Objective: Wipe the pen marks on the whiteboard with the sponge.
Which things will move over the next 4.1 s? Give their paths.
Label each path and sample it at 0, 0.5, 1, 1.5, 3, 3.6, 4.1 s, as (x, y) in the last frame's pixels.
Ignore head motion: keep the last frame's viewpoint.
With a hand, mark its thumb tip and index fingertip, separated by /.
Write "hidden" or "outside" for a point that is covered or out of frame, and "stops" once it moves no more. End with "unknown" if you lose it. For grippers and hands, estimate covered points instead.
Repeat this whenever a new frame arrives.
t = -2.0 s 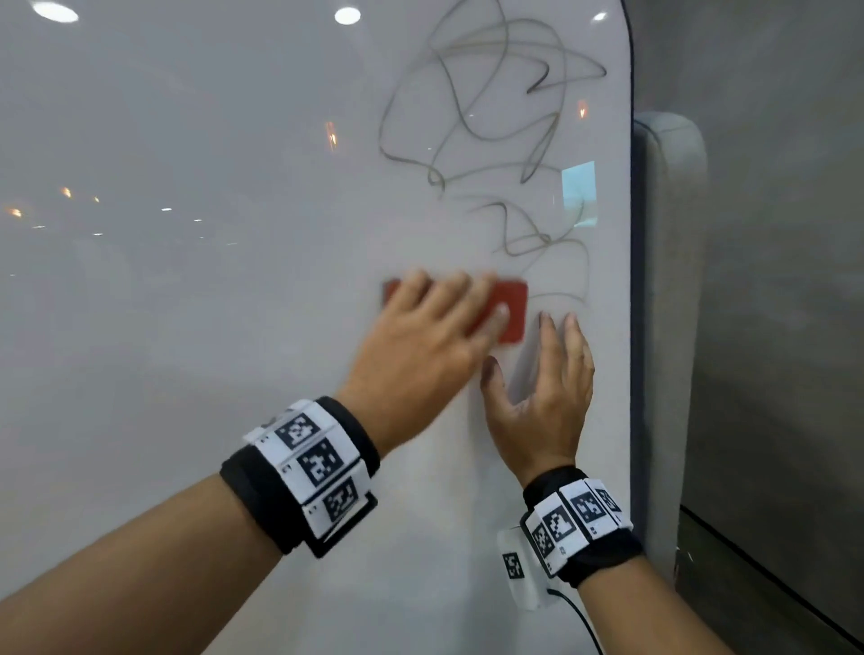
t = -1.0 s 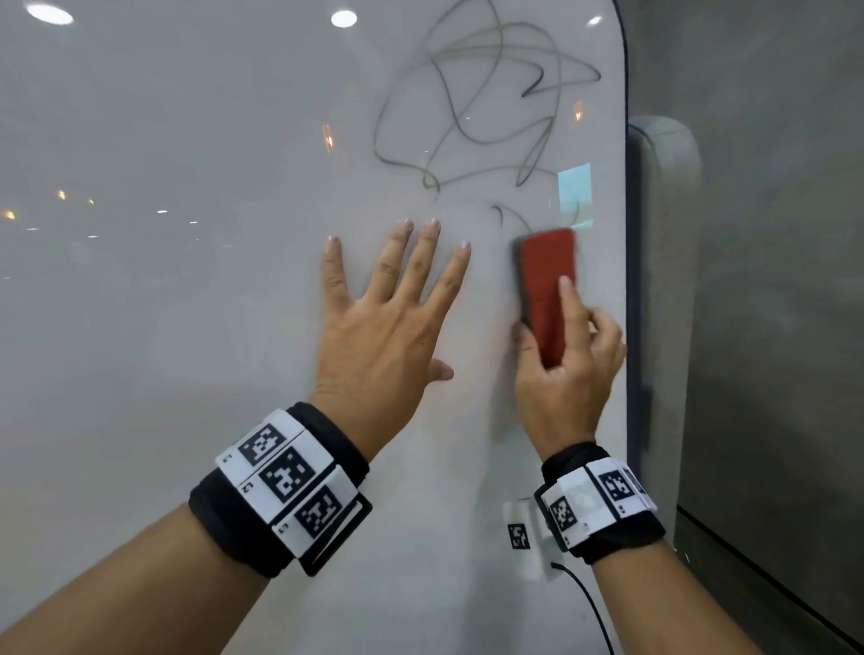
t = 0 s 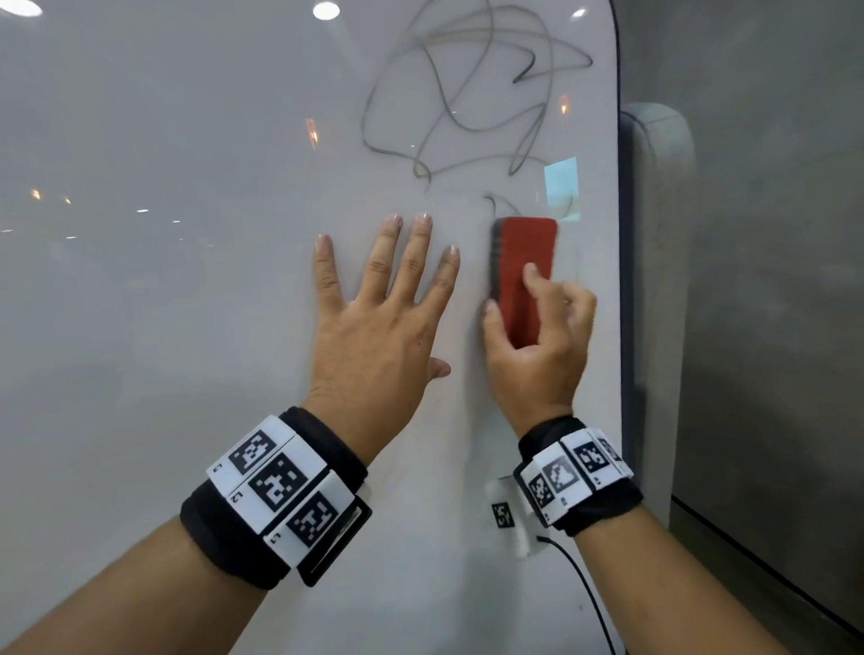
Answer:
red sponge eraser: (522, 281) (523, 312) (547, 280) (572, 261) (413, 234) (530, 212) (548, 211)
left hand: (449, 364)/(444, 246) (451, 366)/(446, 247) (443, 369)/(440, 253) (435, 366)/(432, 249) (369, 326)/(324, 192) (384, 306)/(343, 156) (382, 314)/(344, 172)
right hand: (495, 302)/(527, 269) (498, 337)/(529, 300) (523, 304)/(550, 274) (547, 256)/(583, 243) (393, 256)/(421, 203) (508, 238)/(535, 190) (516, 223)/(548, 180)

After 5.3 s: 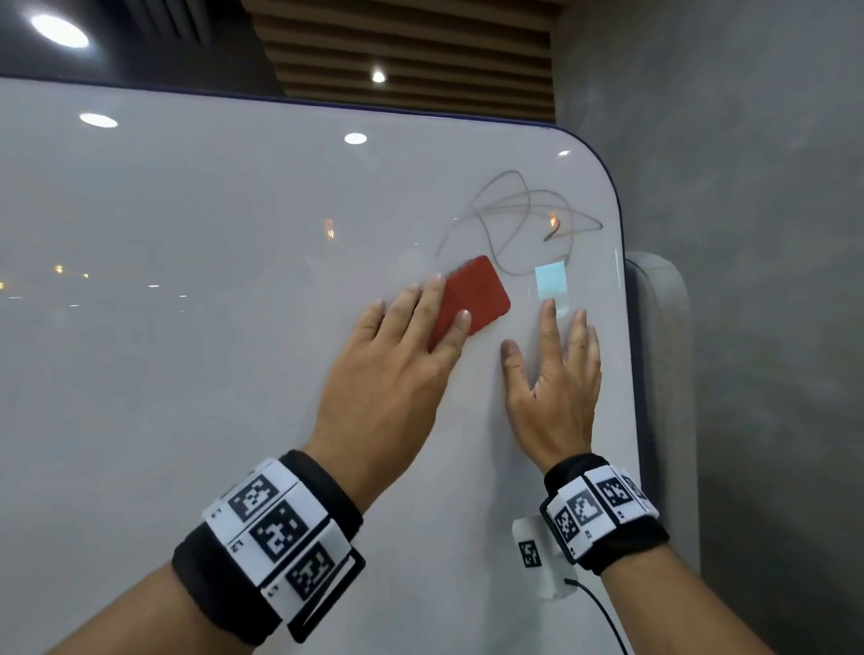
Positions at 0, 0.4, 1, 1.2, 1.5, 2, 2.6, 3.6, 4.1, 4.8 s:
red sponge eraser: (452, 307) (469, 303) (448, 223) (488, 278) (458, 198) (506, 245) (520, 276) (509, 233) (494, 237) (558, 245)
left hand: (422, 361)/(446, 311) (440, 357)/(466, 303) (422, 278)/(446, 228) (457, 319)/(482, 279) (431, 255)/(457, 200) (470, 272)/(506, 236) (489, 286)/(536, 268) (481, 294)/(431, 174) (483, 294)/(427, 178) (482, 297)/(431, 183)
right hand: (509, 346)/(551, 299) (512, 348)/(551, 300) (522, 340)/(562, 280) (523, 340)/(562, 281) (527, 341)/(561, 282) (530, 337)/(562, 281) (519, 314)/(560, 262) (500, 272)/(527, 229) (489, 275)/(511, 231) (540, 276)/(572, 243)

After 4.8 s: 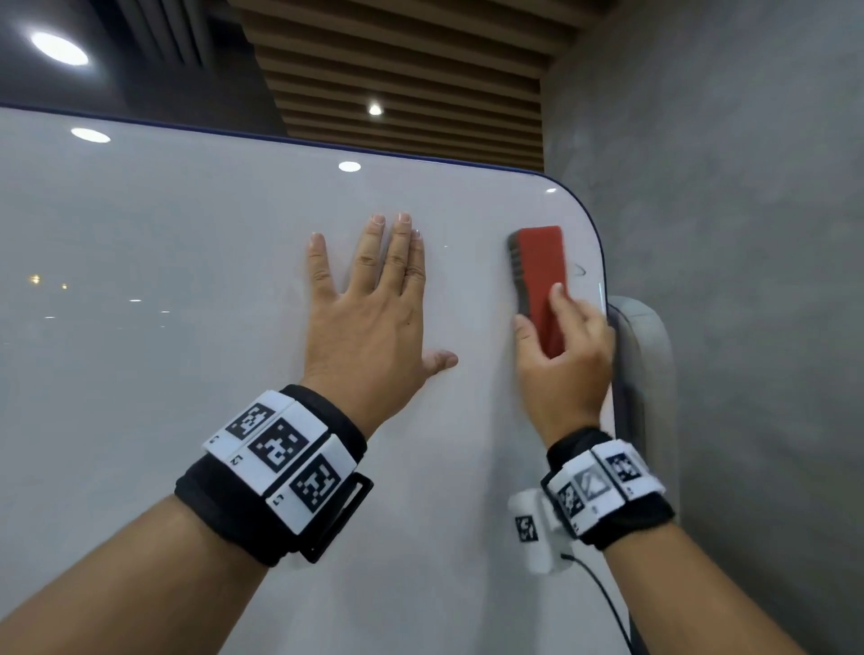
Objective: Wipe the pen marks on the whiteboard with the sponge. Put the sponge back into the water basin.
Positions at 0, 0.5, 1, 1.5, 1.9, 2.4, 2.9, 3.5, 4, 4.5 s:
red sponge eraser: (541, 290) (544, 301) (508, 310) (440, 306) (323, 299) (194, 497) outside outside outside outside
left hand: (462, 342)/(413, 225) (461, 345)/(414, 227) (461, 349)/(414, 232) (409, 397)/(355, 272) (216, 479)/(138, 341) outside outside outside outside unknown
right hand: (522, 321)/(555, 288) (525, 331)/(557, 299) (495, 346)/(527, 308) (425, 345)/(461, 304) (309, 344)/(350, 297) (167, 554)/(224, 492) outside outside outside unknown

